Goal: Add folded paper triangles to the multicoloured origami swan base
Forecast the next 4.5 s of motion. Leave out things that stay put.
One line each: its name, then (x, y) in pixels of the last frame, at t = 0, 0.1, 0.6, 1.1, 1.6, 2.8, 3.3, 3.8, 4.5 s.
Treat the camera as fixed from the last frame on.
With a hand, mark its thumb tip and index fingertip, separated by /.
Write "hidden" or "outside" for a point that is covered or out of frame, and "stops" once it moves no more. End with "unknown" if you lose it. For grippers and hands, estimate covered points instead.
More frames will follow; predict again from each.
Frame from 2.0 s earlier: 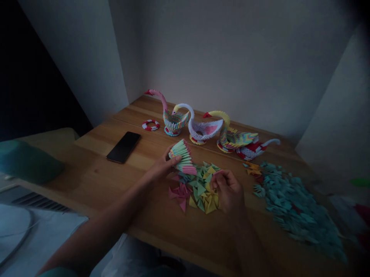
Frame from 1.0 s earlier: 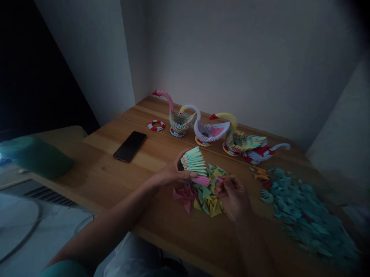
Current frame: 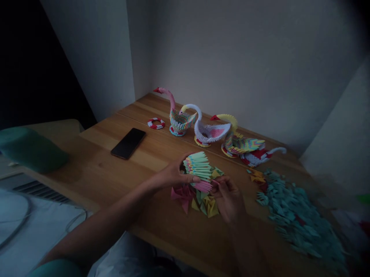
multicoloured origami swan base: (197, 169) (197, 170) (175, 147) (168, 153) stops
pink folded paper triangle: (216, 182) (215, 184) (218, 181) (217, 181) (218, 189) hidden hidden hidden (210, 188)
left hand: (201, 181)/(199, 155) (201, 182)/(199, 155) (183, 156)/(170, 135) (167, 164)/(163, 147) (200, 185)/(199, 184) (204, 189)/(206, 192) (206, 189)/(207, 190) (212, 188)/(211, 191) (209, 186)/(205, 190)
right hand: (221, 181)/(218, 183) (221, 182)/(218, 184) (223, 180)/(219, 182) (221, 181)/(216, 180) (223, 188)/(215, 191) (210, 186)/(206, 188) (215, 187)/(209, 192) (216, 185)/(210, 190) (213, 185)/(207, 187)

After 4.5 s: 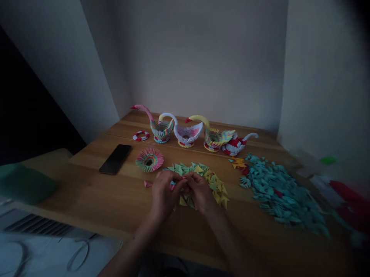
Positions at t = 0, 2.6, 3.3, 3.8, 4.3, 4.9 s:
multicoloured origami swan base: (150, 160) (150, 160) (149, 160) (153, 151) (170, 159) (179, 171)
pink folded paper triangle: (184, 180) (184, 179) (164, 163) (168, 154) (196, 158) (191, 169)
left hand: (184, 178)/(180, 183) (130, 167)/(124, 151) (146, 175)/(144, 156) (148, 159)/(150, 144) (165, 160)/(168, 148) (180, 182)/(177, 156)
right hand: (185, 176)/(184, 180) (187, 177)/(184, 182) (167, 159)/(170, 162) (173, 156)/(171, 155) (201, 158)/(200, 160) (193, 167)/(193, 171)

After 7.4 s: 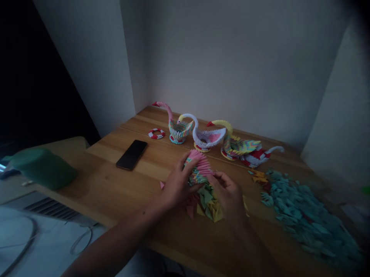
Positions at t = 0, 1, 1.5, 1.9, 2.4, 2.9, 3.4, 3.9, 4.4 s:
multicoloured origami swan base: (198, 168) (174, 159) (173, 158) (175, 159) (176, 157) (172, 152) (175, 154) (189, 164) (194, 168)
pink folded paper triangle: hidden hidden hidden hidden hidden hidden (195, 176) (219, 176) (218, 178)
left hand: (201, 185)/(199, 159) (168, 154)/(171, 147) (176, 159)/(171, 149) (167, 152)/(177, 148) (171, 150)/(178, 146) (161, 145)/(176, 143) (167, 148)/(176, 146) (184, 159)/(186, 153) (190, 164)/(191, 156)
right hand: (208, 174)/(207, 177) (183, 161)/(184, 162) (178, 162)/(181, 166) (178, 164)/(179, 164) (213, 175)/(209, 172) (185, 183)/(183, 186) (195, 179)/(192, 178) (218, 179)/(215, 178) (220, 178)/(216, 176)

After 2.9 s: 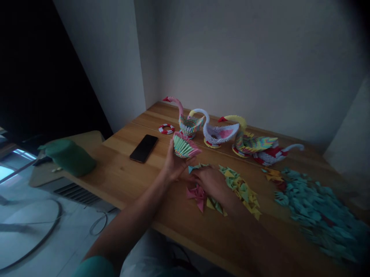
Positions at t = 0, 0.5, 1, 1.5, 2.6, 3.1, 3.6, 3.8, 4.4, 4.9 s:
multicoloured origami swan base: (184, 146) (188, 148) (202, 159) (207, 163) (209, 166) (210, 167) (198, 154) (196, 155) (187, 168) (187, 168)
pink folded paper triangle: hidden (207, 171) (232, 172) (231, 174) (233, 174) (234, 176) (226, 163) (218, 155) (219, 177) (225, 188)
left hand: (173, 139)/(187, 138) (179, 142)/(188, 140) (196, 153)/(197, 148) (203, 159)/(203, 151) (207, 163)/(206, 152) (210, 169)/(206, 152) (194, 154)/(190, 139) (194, 164)/(186, 137) (189, 168)/(189, 158) (226, 191)/(224, 192)
right hand: (196, 178)/(194, 180) (207, 174)/(203, 173) (231, 174)/(228, 173) (233, 174)/(229, 172) (238, 175)/(230, 172) (238, 176)/(232, 177) (231, 166)/(225, 166) (223, 157)/(217, 155) (223, 177)/(217, 178) (229, 187)/(222, 189)

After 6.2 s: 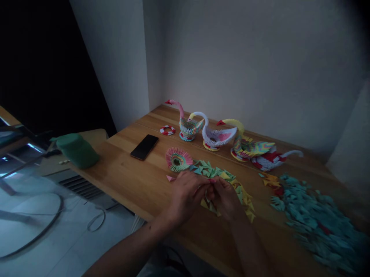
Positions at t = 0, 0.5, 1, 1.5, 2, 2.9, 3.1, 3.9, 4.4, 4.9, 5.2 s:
multicoloured origami swan base: (179, 160) (179, 160) (179, 160) (179, 160) (179, 160) (194, 148) (202, 152) (204, 159) stops
pink folded paper triangle: hidden hidden hidden hidden (215, 167) (219, 154) (227, 164) (219, 176) stops
left hand: (209, 184)/(210, 185) (210, 185)/(211, 185) (210, 184)/(212, 183) (213, 182)/(204, 185) (170, 164)/(167, 153) (185, 143)/(191, 138) (195, 152)/(197, 140) (210, 179)/(207, 152) stops
right hand: (215, 180)/(211, 187) (215, 180)/(210, 187) (215, 180)/(210, 187) (209, 180)/(207, 185) (219, 168)/(215, 168) (223, 156)/(216, 156) (232, 163)/(226, 164) (222, 174)/(218, 180) (219, 172)/(216, 179) stops

